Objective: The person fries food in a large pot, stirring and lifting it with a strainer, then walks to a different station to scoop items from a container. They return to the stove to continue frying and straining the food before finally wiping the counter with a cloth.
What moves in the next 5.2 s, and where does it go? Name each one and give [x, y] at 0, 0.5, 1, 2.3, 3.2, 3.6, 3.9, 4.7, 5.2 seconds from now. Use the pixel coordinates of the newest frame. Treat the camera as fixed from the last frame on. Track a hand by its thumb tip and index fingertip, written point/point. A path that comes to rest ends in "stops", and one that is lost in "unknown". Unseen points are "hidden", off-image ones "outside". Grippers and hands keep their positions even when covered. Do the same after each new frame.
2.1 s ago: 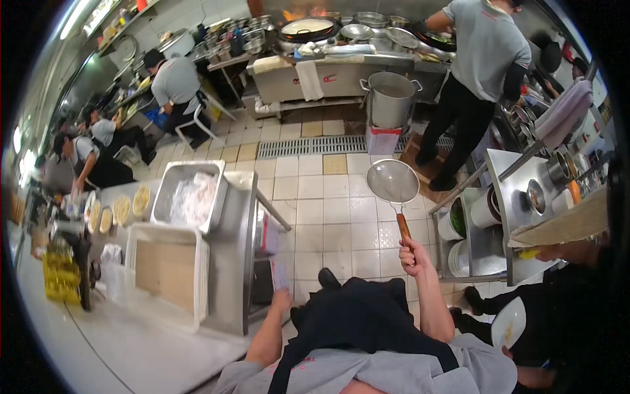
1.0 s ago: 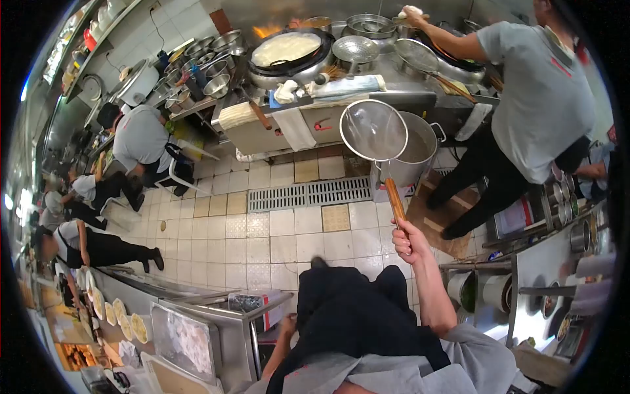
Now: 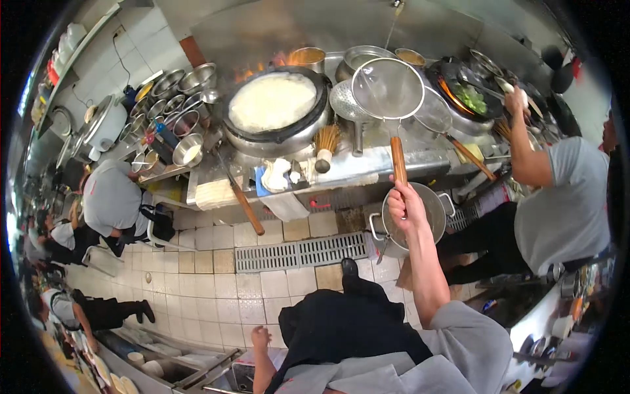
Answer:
mesh strainer with wooden handle: [389, 93] [365, 81] [361, 100] [358, 107] stops
white cloth towel: [285, 206] [285, 206] [285, 206] [293, 216] [290, 227] [297, 225] [301, 221] [305, 220] [305, 218]
left hand: [266, 330]/[263, 326] [296, 333]/[294, 330] [287, 316]/[284, 313] [277, 311]/[273, 306] [307, 272]/[301, 262] [325, 260]/[319, 248] [333, 248]/[329, 236] [299, 310]/[296, 310] [302, 314]/[296, 311]
right hand: [400, 182]/[395, 179] [394, 147]/[385, 149] [374, 161]/[382, 153] [298, 209]/[297, 208] [303, 256]/[302, 253] [324, 252]/[322, 254] [329, 240]/[328, 244] [332, 231]/[335, 238] [333, 235]/[338, 242]

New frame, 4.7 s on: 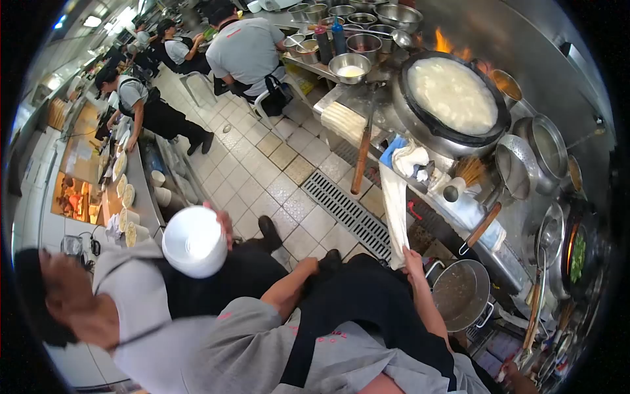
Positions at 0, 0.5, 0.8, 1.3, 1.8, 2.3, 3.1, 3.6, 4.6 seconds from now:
white cloth towel: [395, 213] [394, 211] [396, 210] [396, 210] [395, 213] [393, 213] [384, 213] [373, 204] [390, 186]
left hand: [317, 269]/[315, 266] [315, 273]/[314, 265] [312, 274]/[310, 270] [312, 273]/[310, 269] [314, 272]/[310, 266] [314, 269]/[314, 262] [365, 240]/[370, 244] [339, 248]/[336, 246] [326, 255]/[326, 253]
right hand: [405, 246]/[401, 252] [401, 248]/[398, 255] [402, 247]/[398, 254] [402, 249]/[397, 258] [401, 249]/[396, 256] [390, 257]/[392, 257] [359, 272]/[362, 259] [385, 293]/[391, 296] [382, 300]/[385, 304]

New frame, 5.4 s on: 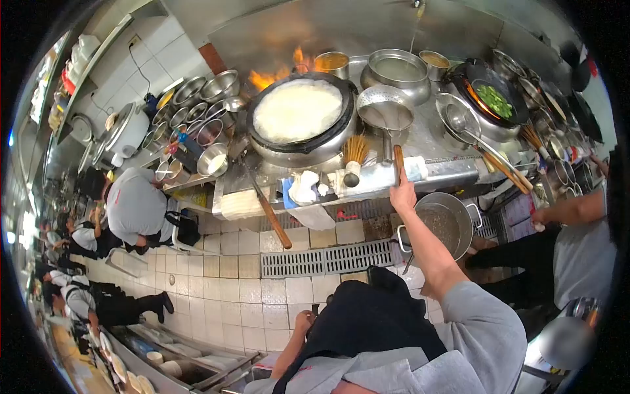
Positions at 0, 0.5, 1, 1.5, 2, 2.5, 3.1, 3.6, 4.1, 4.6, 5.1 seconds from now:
mesh strainer with wooden handle: [387, 116] [330, 66] [332, 94] [316, 99] [304, 82] [296, 76] [410, 70] [383, 102] [356, 60] [319, 97] [307, 99]
left hand: [314, 314]/[313, 314] [313, 327]/[315, 327] [320, 335]/[316, 331] [319, 340]/[317, 336] [315, 338]/[315, 334] [315, 334]/[315, 332] [316, 334]/[314, 331] [314, 321]/[313, 318] [318, 337]/[317, 334] stops
right hand: [397, 186]/[406, 168] [370, 133]/[373, 119] [337, 139]/[339, 136] [327, 132]/[329, 137] [335, 126]/[331, 118] [342, 135]/[340, 120] [428, 130]/[431, 113] [414, 172]/[419, 157] [394, 125]/[396, 108] [345, 129]/[344, 129] [333, 127]/[336, 133]

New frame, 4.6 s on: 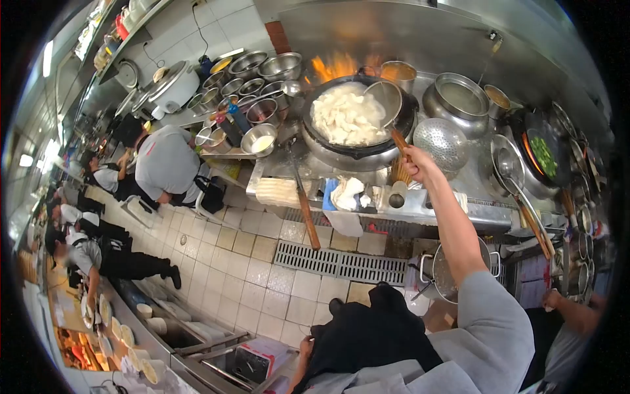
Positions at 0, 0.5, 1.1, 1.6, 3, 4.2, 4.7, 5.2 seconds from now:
mesh strainer with wooden handle: [382, 105] [372, 104] [359, 81] [452, 94] [397, 116] [377, 112] [392, 115] [444, 121]
batch of fried food pieces: hidden hidden hidden hidden hidden hidden [377, 107] [428, 111]
left hand: [316, 339]/[314, 336] [314, 340]/[313, 337] [319, 335]/[317, 332] [316, 336]/[314, 333] [318, 337]/[318, 332] [310, 345]/[308, 342] [307, 333]/[305, 330] [323, 313]/[324, 309]
right hand: [405, 149]/[404, 149] [393, 143]/[395, 150] [407, 141]/[405, 127] [471, 177]/[473, 162] [398, 162]/[398, 161] [378, 140]/[380, 147] [413, 156]/[415, 163] [464, 197]/[464, 198]

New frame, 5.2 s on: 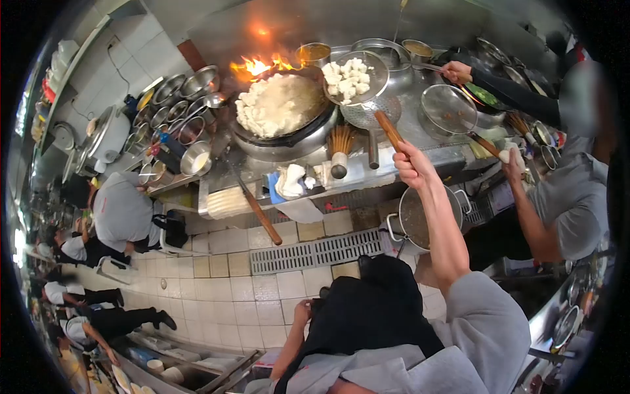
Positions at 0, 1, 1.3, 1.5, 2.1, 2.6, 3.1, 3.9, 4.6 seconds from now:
mesh strainer with wooden handle: [356, 80] [397, 57] [392, 62] [388, 58] [319, 57] [294, 88] [284, 98] [317, 88] [402, 85]
batch of fried food pieces: [346, 79] [370, 108] stops
left hand: [312, 304]/[312, 300] [358, 217]/[348, 203] [359, 219]/[349, 204] [360, 218]/[349, 203] [350, 264]/[343, 254] [321, 319]/[315, 318] [309, 320]/[301, 318] [309, 313]/[304, 308] [321, 285]/[317, 276]
right hand: [400, 144]/[401, 145] [426, 126]/[432, 110] [419, 129]/[425, 114] [417, 128]/[422, 113] [358, 100]/[358, 90] [326, 121]/[325, 124] [312, 127]/[312, 131] [359, 126]/[364, 136] [427, 146]/[424, 141]

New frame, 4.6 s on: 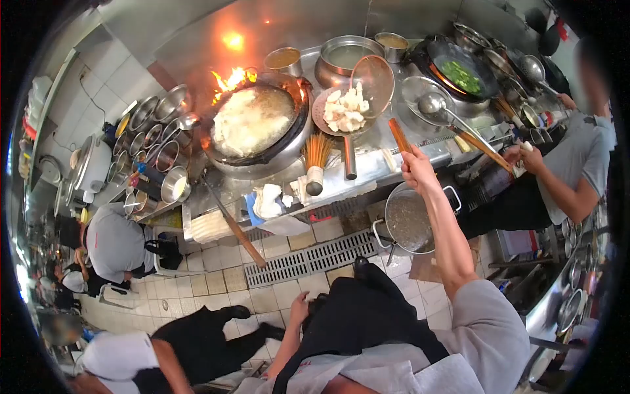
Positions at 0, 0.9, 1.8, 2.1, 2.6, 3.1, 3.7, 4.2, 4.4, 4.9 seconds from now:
mesh strainer with wooden handle: [372, 89] [389, 46] [367, 113] [365, 109] [437, 254] outside hidden outside outside [389, 298]
perforated metal skimmer: [342, 112] [345, 112] [349, 118] [375, 150] [427, 227] outside hidden outside outside [380, 281]
batch of fried food pieces: [345, 111] [349, 111] hidden hidden [434, 235] outside outside outside outside hidden
left hand: [311, 300]/[308, 292] [362, 164]/[355, 164] [358, 143]/[358, 144] [359, 150]/[357, 150] [371, 271]/[377, 273] outside outside outside outside [321, 336]/[321, 329]
right hand: [405, 154]/[402, 148] [424, 128]/[429, 114] [403, 190]/[396, 168] [395, 209]/[395, 187] [360, 332]/[378, 321] outside outside outside outside [325, 388]/[347, 383]

